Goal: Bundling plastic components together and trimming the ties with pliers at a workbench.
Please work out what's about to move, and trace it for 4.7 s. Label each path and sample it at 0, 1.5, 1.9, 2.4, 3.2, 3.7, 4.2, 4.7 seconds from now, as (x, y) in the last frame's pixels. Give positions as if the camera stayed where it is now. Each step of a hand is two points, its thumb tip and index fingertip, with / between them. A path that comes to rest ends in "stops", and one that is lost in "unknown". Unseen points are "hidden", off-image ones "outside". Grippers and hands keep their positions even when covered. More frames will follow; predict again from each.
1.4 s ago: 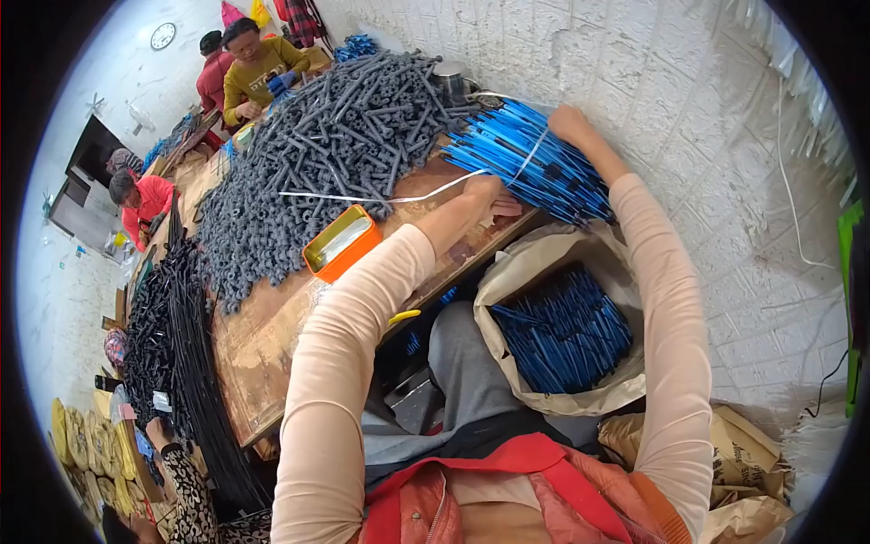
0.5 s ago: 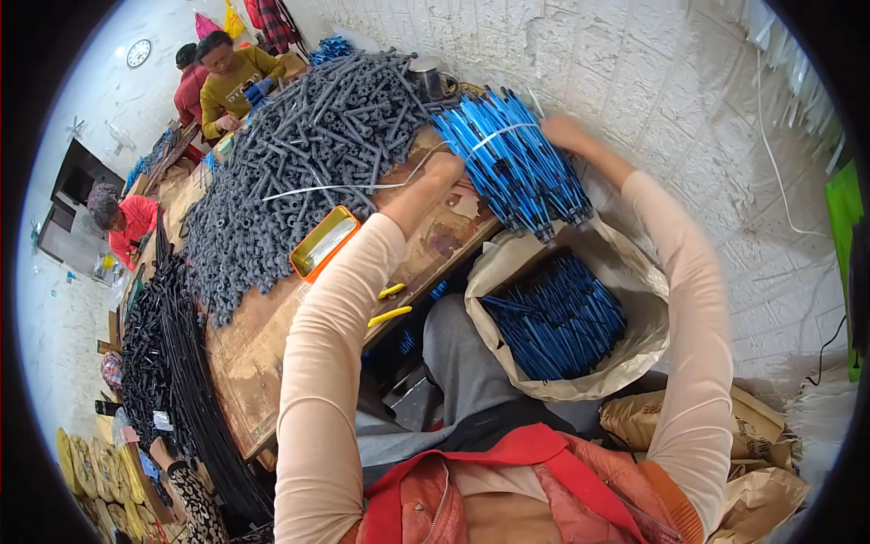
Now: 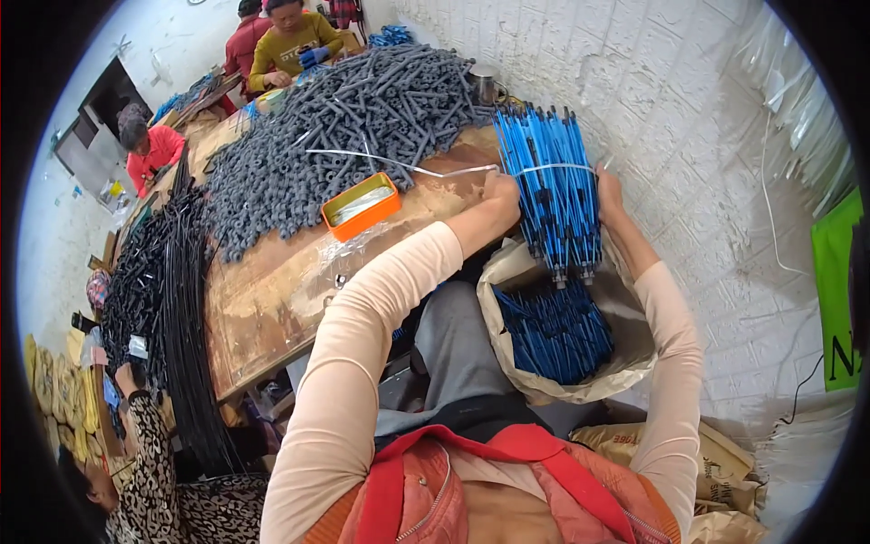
large bundle of blue umbrella ribs: (551, 188) (324, 376) (315, 434) (263, 390) (247, 398) (263, 409) (241, 382) (258, 369)
white plastic tie strap: (544, 167) (467, 341) (367, 376) (227, 344) (262, 376) (266, 384) (240, 366) (260, 374)
left hand: (496, 181)/(504, 181) (274, 268)/(303, 272) (268, 377)/(288, 389) (244, 357)/(259, 355) (238, 351)/(256, 352) (254, 380)/(266, 372) (222, 350)/(227, 342) (235, 334)/(232, 346)
right hand: (600, 165)/(586, 176) (427, 354)/(391, 342) (370, 436)/(351, 434) (290, 399)/(269, 394) (255, 382)/(231, 384) (235, 370)/(234, 364) (261, 367)/(266, 362) (310, 394)/(311, 392)

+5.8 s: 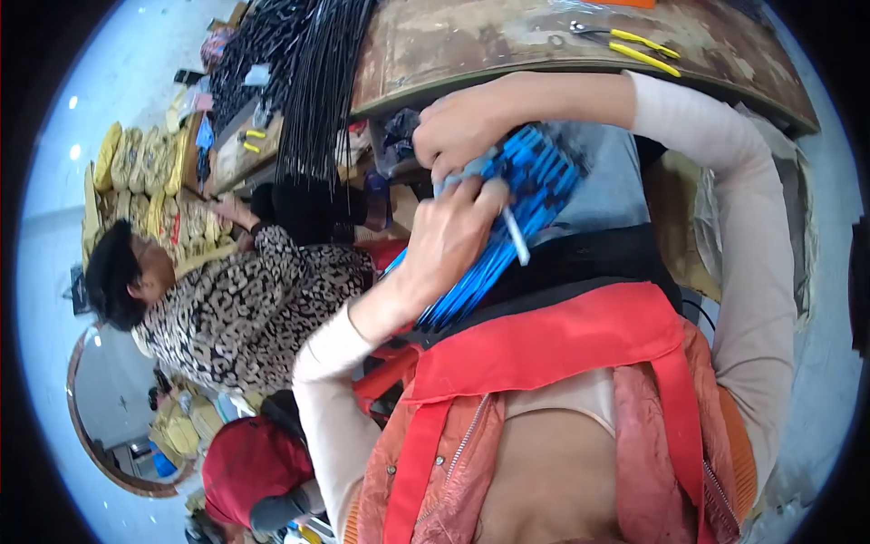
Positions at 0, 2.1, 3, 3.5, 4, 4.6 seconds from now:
large bundle of blue umbrella ribs: (503, 211) (529, 227) (531, 229) (538, 237) (535, 236) (537, 271)
white plastic tie strap: (506, 218) (533, 181) (545, 186) (558, 192) (555, 195) (559, 217)
left hand: (488, 210)/(491, 202) (540, 123)/(540, 148) (513, 146)/(525, 177) (563, 190)/(551, 183) (551, 189)/(545, 182) (558, 206)/(557, 198)
right hand: (442, 186)/(456, 168) (557, 201)/(560, 190) (595, 206)/(594, 201) (571, 179)/(568, 186) (582, 206)/(578, 204) (568, 209)/(556, 202)

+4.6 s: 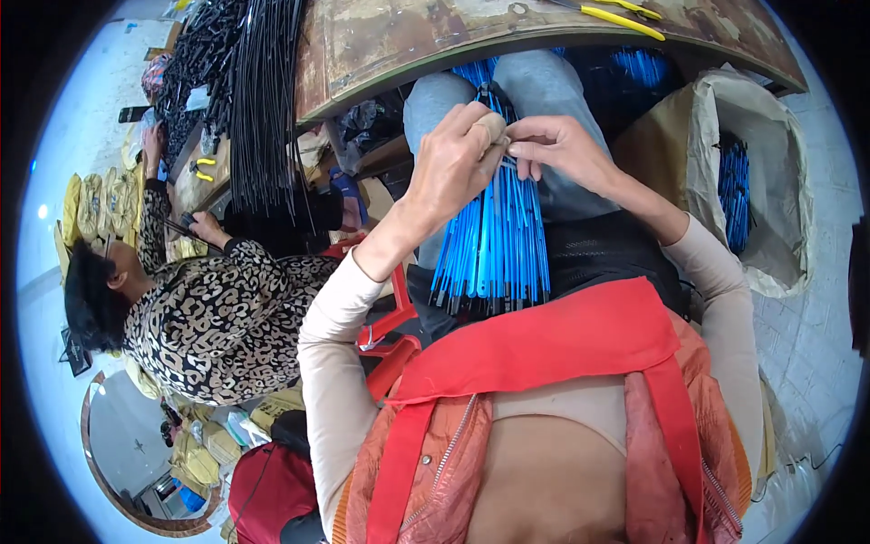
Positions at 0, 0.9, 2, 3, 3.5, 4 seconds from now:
white plastic tie strap: (506, 156) (476, 163) (529, 182) hidden hidden hidden
left hand: (503, 145)/(498, 135) (445, 177)/(447, 178) (491, 172)/(504, 163) (426, 142)/(452, 145) (430, 149)/(455, 159) (485, 176)/(491, 180)
right hand: (514, 149)/(502, 146) (524, 176)/(488, 148) (548, 190)/(476, 162) (484, 126)/(477, 111) (454, 149)/(447, 138) (514, 172)/(522, 169)

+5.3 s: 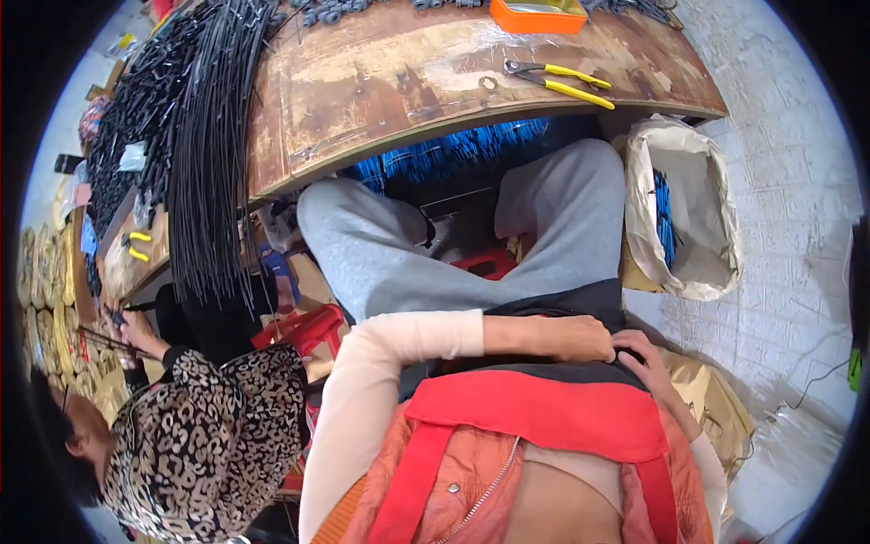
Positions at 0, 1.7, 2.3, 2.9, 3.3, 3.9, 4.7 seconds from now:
handful of blue ribs with black tips: hidden hidden hidden (655, 173) (658, 168) (789, 244) (753, 209)
left hand: (594, 359)/(593, 355) (537, 356)/(536, 348) (584, 355)/(579, 353) (630, 258)/(645, 254) (642, 285)/(661, 285) (673, 209)/(673, 210) (657, 174)/(657, 162)
right hand: (619, 359)/(613, 347) (602, 334)/(603, 327) (621, 364)/(612, 358) (696, 234)/(695, 238) (615, 185)/(617, 174) (730, 271)/(735, 253) (643, 212)/(645, 200)

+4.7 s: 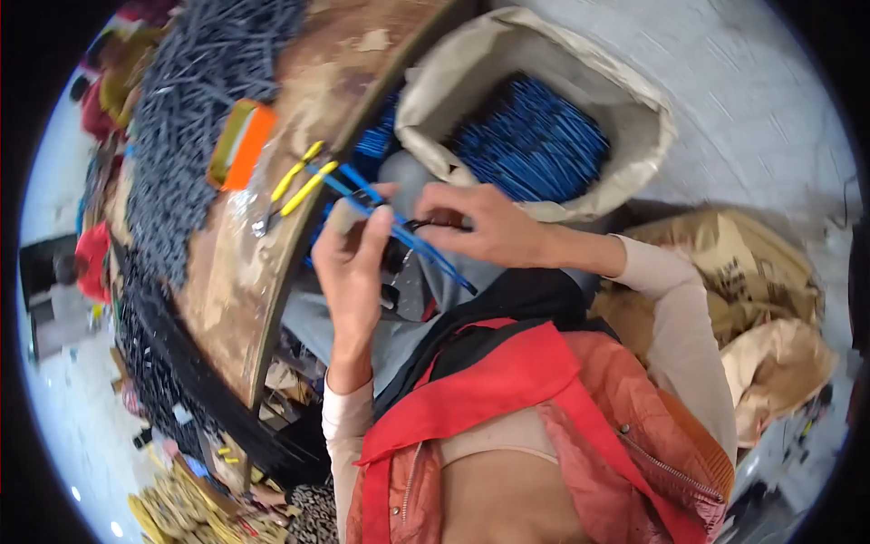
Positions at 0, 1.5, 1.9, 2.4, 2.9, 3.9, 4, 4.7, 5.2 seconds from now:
handful of blue ribs with black tips: (394, 228) (440, 133) (396, 177) (281, 316) (393, 180) (375, 212) (383, 181) (370, 159) (398, 130)
left hand: (384, 209)/(381, 190) (460, 119)/(451, 102) (379, 192)/(376, 184) (423, 193)/(421, 177) (395, 155)/(386, 129) (384, 254)/(383, 237) (386, 214)/(390, 201) (369, 154)/(368, 141) (419, 110)/(415, 102)
right hand: (423, 238)/(421, 219) (506, 128)/(503, 126) (525, 115)/(525, 113) (555, 138)/(550, 129) (548, 111)/(532, 105) (540, 163)/(550, 161) (559, 158)/(563, 158) (617, 74)/(609, 75) (498, 159)/(494, 166)

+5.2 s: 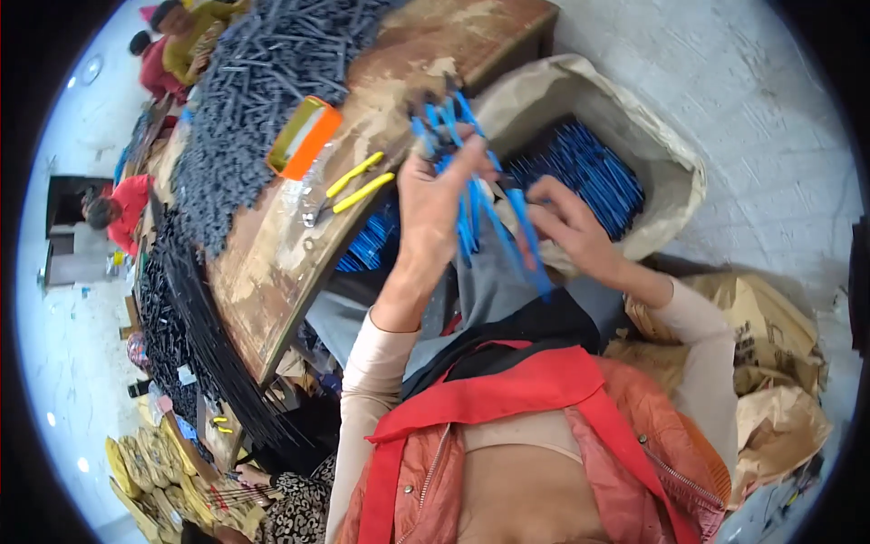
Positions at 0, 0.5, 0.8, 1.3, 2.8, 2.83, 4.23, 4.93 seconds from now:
handful of blue ribs with black tips: (459, 177) (408, 348) (408, 255) (415, 236) (385, 171) (384, 173) (397, 349) (430, 226)
left hand: (471, 146)/(469, 138) (399, 330)/(410, 313) (425, 267)/(428, 244) (406, 213)/(410, 190) (405, 139)/(400, 131) (405, 139)/(400, 131) (356, 317)/(348, 306) (427, 180)/(432, 166)
right hand: (534, 202)/(530, 207) (576, 190)/(582, 174) (580, 185)/(582, 168) (612, 134)/(612, 121) (497, 142)/(490, 152) (494, 144)/(488, 155) (593, 183)/(602, 186) (591, 169)/(586, 155)

